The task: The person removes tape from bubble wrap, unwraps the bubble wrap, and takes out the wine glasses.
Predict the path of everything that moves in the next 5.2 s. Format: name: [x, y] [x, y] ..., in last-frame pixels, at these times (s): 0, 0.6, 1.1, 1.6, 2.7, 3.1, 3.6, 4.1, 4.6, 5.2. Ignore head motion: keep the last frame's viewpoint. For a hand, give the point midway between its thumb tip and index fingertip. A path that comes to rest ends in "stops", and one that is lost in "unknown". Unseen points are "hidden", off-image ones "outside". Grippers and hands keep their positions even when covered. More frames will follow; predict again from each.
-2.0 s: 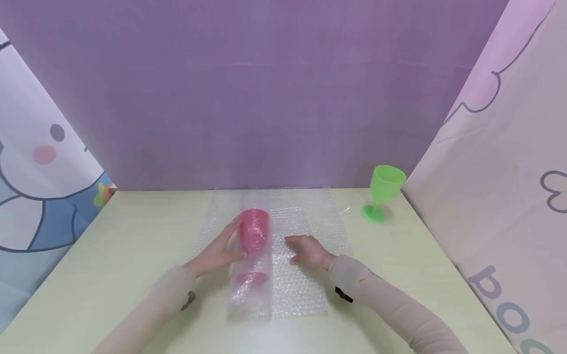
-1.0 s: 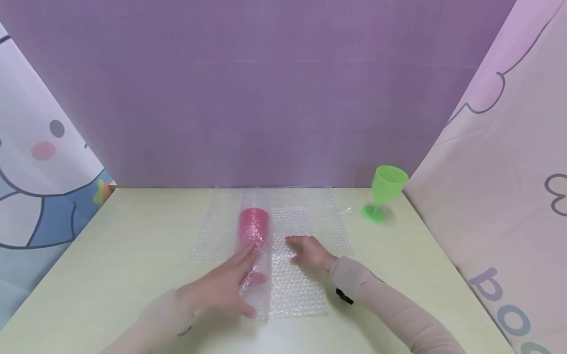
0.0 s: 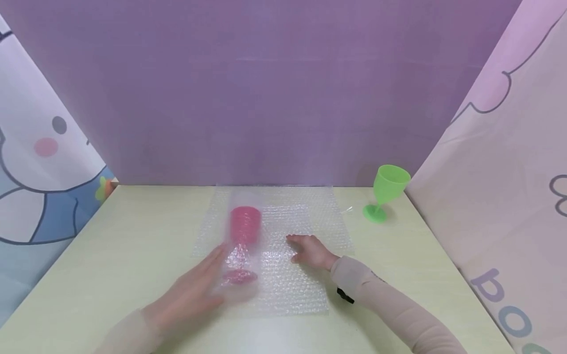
clear bubble wrap sheet: [264, 259] [258, 259] [254, 259] [248, 259] [243, 259] stops
left hand: [223, 272] [202, 275] [189, 275] [175, 278] [153, 284] [153, 283] [188, 275] [211, 261] stops

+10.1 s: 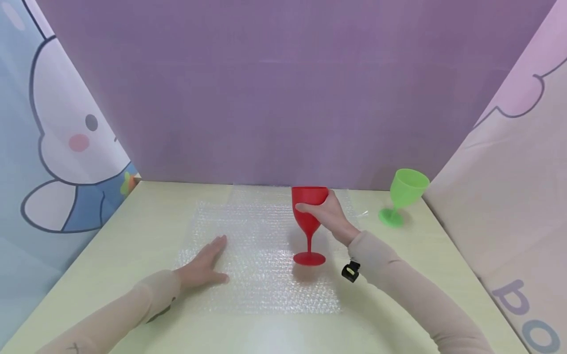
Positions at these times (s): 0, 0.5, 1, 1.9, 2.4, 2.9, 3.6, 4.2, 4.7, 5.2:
red plastic wine glass: [309, 222] [326, 221] [346, 217] [374, 211] [392, 215] [400, 218] [403, 220] stops
right hand: [305, 197] [323, 197] [346, 195] [377, 190] [395, 196] [404, 200] [407, 203] stops

